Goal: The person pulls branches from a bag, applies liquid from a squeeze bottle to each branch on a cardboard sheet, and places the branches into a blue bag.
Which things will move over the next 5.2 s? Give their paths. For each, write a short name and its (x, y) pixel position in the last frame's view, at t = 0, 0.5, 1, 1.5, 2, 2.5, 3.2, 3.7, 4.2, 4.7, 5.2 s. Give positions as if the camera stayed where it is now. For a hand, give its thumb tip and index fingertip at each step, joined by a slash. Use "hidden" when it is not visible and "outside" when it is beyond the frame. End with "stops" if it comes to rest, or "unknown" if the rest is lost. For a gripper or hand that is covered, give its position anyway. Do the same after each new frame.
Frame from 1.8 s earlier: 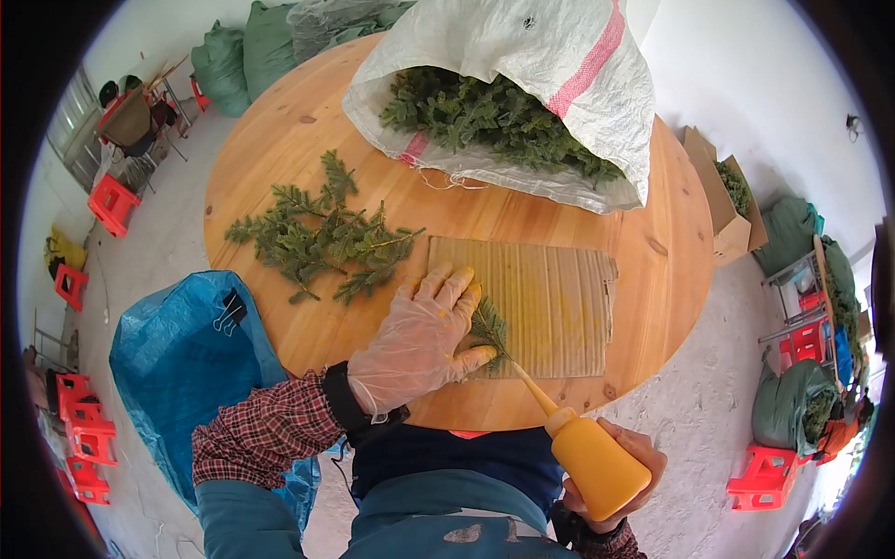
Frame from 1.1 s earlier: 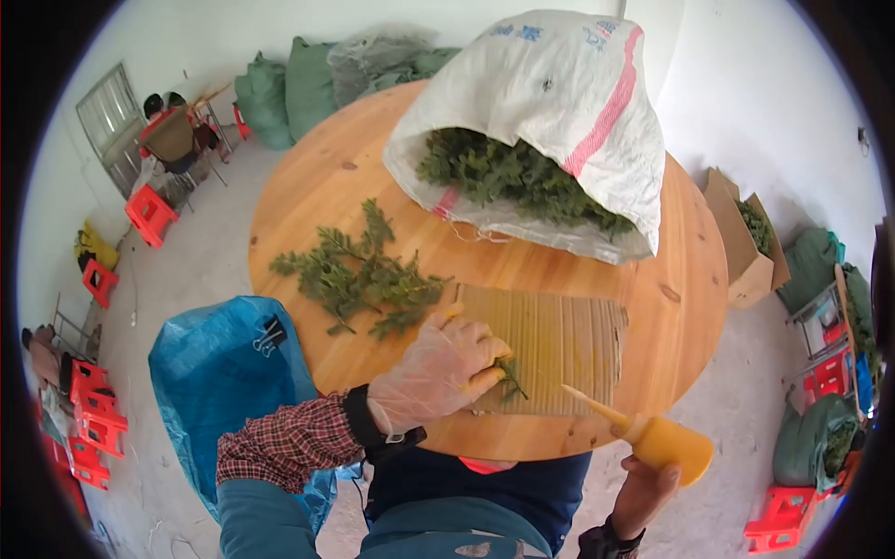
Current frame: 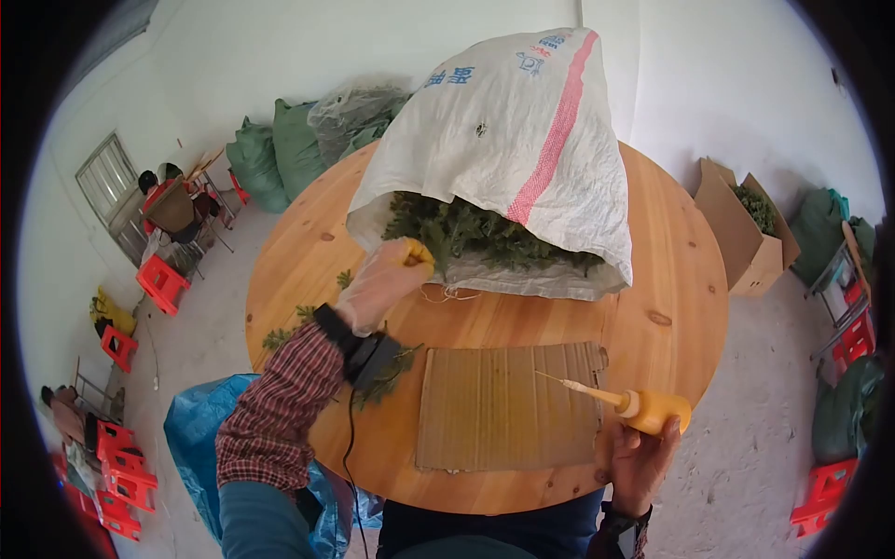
yellow squeeze bottle: (654, 412) (655, 412) (648, 413) (622, 459) (569, 487) (566, 503) (565, 509) (582, 525) (595, 530) (655, 458) (659, 405)
small green sprig: (441, 257) (474, 415) (471, 425) (478, 418) (476, 418) (475, 417) (474, 416) (477, 418) (479, 420) (486, 434) hidden
left hand: (426, 268)/(422, 263) (453, 444)/(454, 427) (451, 429)/(460, 409) (457, 458)/(463, 424) (453, 457)/(459, 422) (456, 461)/(461, 421) (457, 460)/(460, 419) (457, 461)/(461, 420) (457, 460)/(463, 421) (466, 436)/(485, 404) (347, 313)/(342, 291)
right hand: (682, 421)/(657, 400) (681, 420)/(659, 399) (673, 424)/(654, 401) (628, 483)/(622, 446) (533, 512)/(593, 461) (519, 526)/(592, 480) (516, 528)/(587, 486) (534, 546)/(608, 500) (565, 552)/(619, 500) (675, 475)/(656, 444) (686, 413)/(662, 392)

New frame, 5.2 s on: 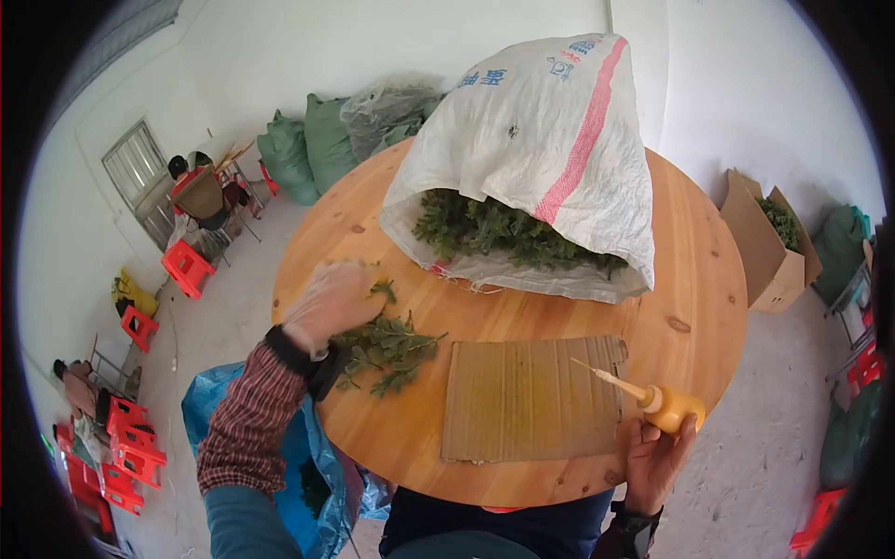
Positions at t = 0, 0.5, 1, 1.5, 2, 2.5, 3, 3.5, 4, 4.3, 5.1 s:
yellow squeeze bottle: (673, 409) (675, 409) (676, 411) (663, 435) (649, 475) (621, 500) (584, 505) (570, 504) (554, 505) (551, 514) (564, 517)
small green sprig: hidden (430, 238) (496, 418) (497, 418) (507, 420) (515, 414) (519, 404) (518, 404) (516, 405) (516, 406) (520, 412)
left hand: (375, 301)/(371, 280) (426, 247)/(419, 244) (467, 399)/(495, 384) (464, 442)/(488, 423) (471, 440)/(492, 423) (485, 438)/(500, 416) (491, 441)/(506, 414) (491, 441)/(505, 413) (490, 441)/(507, 411) (490, 440)/(506, 412) (501, 407)/(510, 384)
right hand: (698, 419)/(676, 397) (700, 419)/(676, 397) (699, 421)/(676, 399) (680, 448)/(666, 420) (658, 498)/(646, 459) (592, 523)/(637, 476) (530, 521)/(613, 481) (520, 522)/(599, 482) (502, 519)/(581, 485) (500, 527)/(580, 495) (513, 532)/(594, 496)

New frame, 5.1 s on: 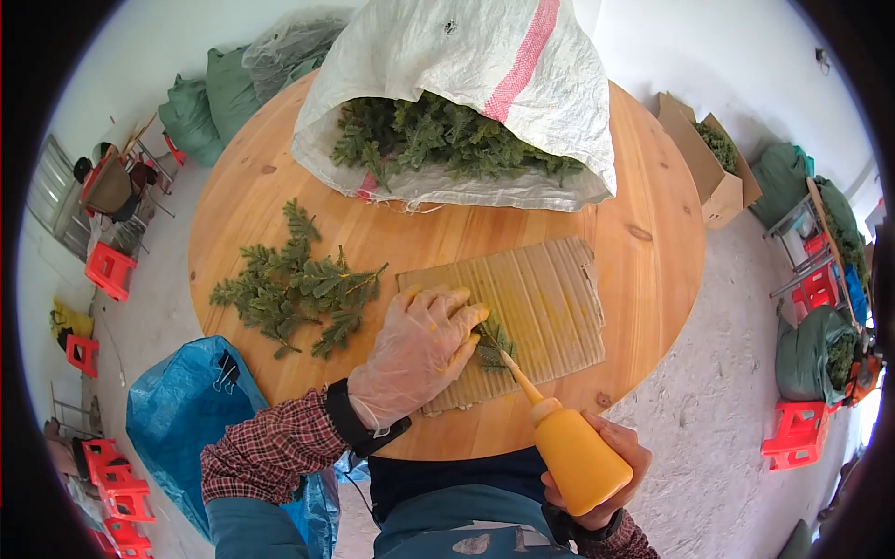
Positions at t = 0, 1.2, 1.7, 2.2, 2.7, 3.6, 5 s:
yellow squeeze bottle: (580, 458) (596, 462) (589, 458) (603, 478) (615, 490) (671, 342) (657, 322)
bunch of green branches: (296, 288) (296, 288) (296, 288) (296, 288) (296, 288) (272, 284) (193, 409)
right hand: (527, 487)/(607, 429) (536, 489)/(624, 434) (537, 486)/(614, 426) (551, 511)/(626, 444) (566, 519)/(637, 455) (693, 354)/(670, 327) (671, 331)/(646, 315)

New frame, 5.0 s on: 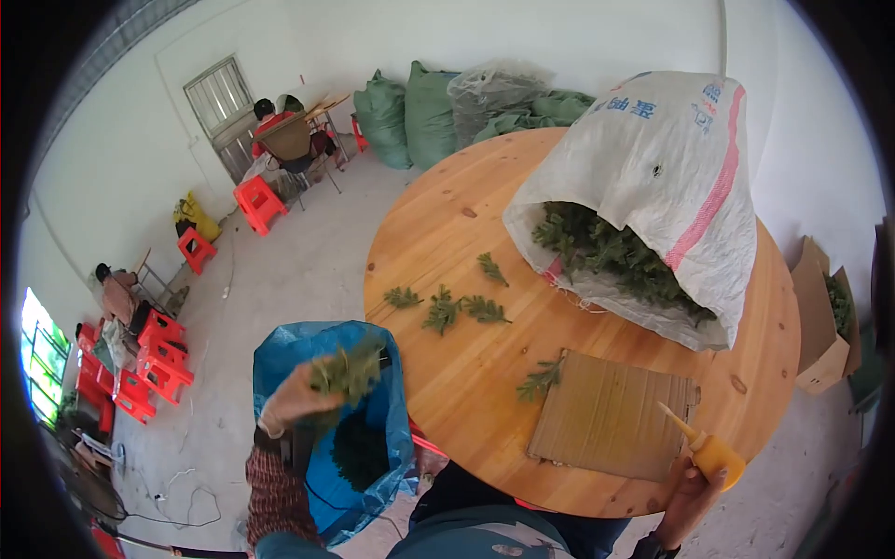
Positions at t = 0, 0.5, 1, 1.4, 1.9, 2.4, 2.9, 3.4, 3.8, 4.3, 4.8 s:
bunch of green branches: (347, 373) (357, 448) hidden hidden hidden hidden hidden hidden hidden hidden hidden
small bunch of green sprigs: (445, 309) (445, 309) (479, 316) (497, 289) (510, 330) (544, 396) (456, 363) (354, 403) (349, 399) hidden hidden
left hand: (344, 402)/(350, 367) (401, 343)/(387, 310) (478, 319)/(474, 292) (486, 286)/(494, 264) (516, 340)/(528, 329) (548, 387)/(554, 380) (436, 365)/(454, 347) (348, 409)/(353, 398) (347, 406)/(344, 389) (351, 403)/(350, 390) (549, 306)/(548, 295)

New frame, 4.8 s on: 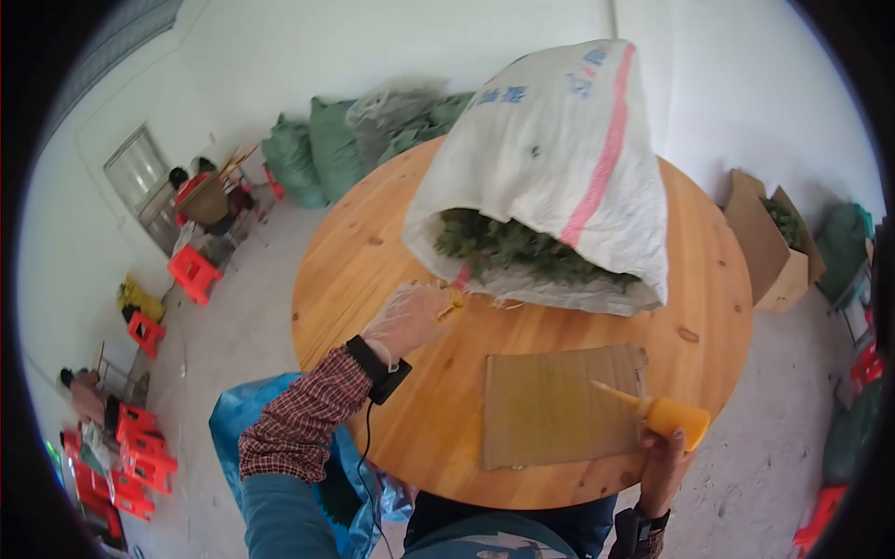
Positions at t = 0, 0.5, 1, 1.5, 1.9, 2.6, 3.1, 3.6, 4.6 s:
yellow squeeze bottle: (675, 422) (674, 421) (674, 421) (673, 420) (675, 422) (675, 427) (607, 443) (589, 443) (589, 441)
small green sprig: hidden hidden (506, 252) (516, 350) (521, 347) (523, 380) (521, 372) stops
left hand: (454, 316)/(452, 305) (510, 240)/(498, 220) (495, 252)/(501, 261) (486, 322)/(476, 331) (505, 355)/(502, 339) (497, 410)/(518, 389) (499, 411)/(520, 387) stops
right hand: (682, 427)/(675, 412) (676, 428)/(676, 414) (677, 426)/(676, 413) (683, 426)/(673, 413) (684, 428)/(676, 412) (681, 438)/(673, 418) (585, 461)/(623, 422) (553, 463)/(610, 422) (554, 458)/(607, 420)

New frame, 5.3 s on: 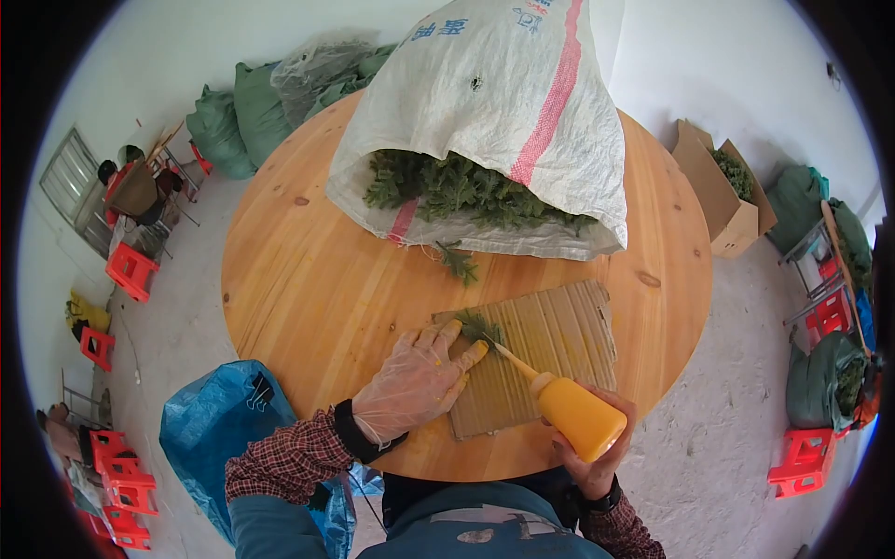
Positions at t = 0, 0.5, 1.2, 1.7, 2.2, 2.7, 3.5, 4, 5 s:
yellow squeeze bottle: (580, 418) (570, 400) (585, 416) (597, 427) (599, 429) (612, 431) (635, 397) stops
small green sprig: (478, 328) (475, 327) (479, 329) (484, 332) (483, 331) (483, 331) (414, 326) (355, 313) (355, 313)
small green sprig: (456, 261) (456, 261) (456, 261) (456, 261) (456, 261) (456, 261) (456, 261) (458, 270) (472, 368)
left hand: (461, 378)/(480, 343) (461, 378)/(478, 344) (461, 378)/(480, 344) (461, 376)/(478, 344) (463, 376)/(479, 343) (462, 378)/(478, 343) (403, 353)/(409, 324) (455, 287)/(457, 258) (417, 376)/(446, 348)
right hand: (544, 439)/(596, 392) (537, 424)/(587, 374) (550, 436)/(602, 392) (562, 446)/(615, 405) (561, 449)/(618, 405) (581, 448)/(632, 408) (649, 409)/(629, 386) (662, 417)/(625, 407) (653, 411)/(636, 383)

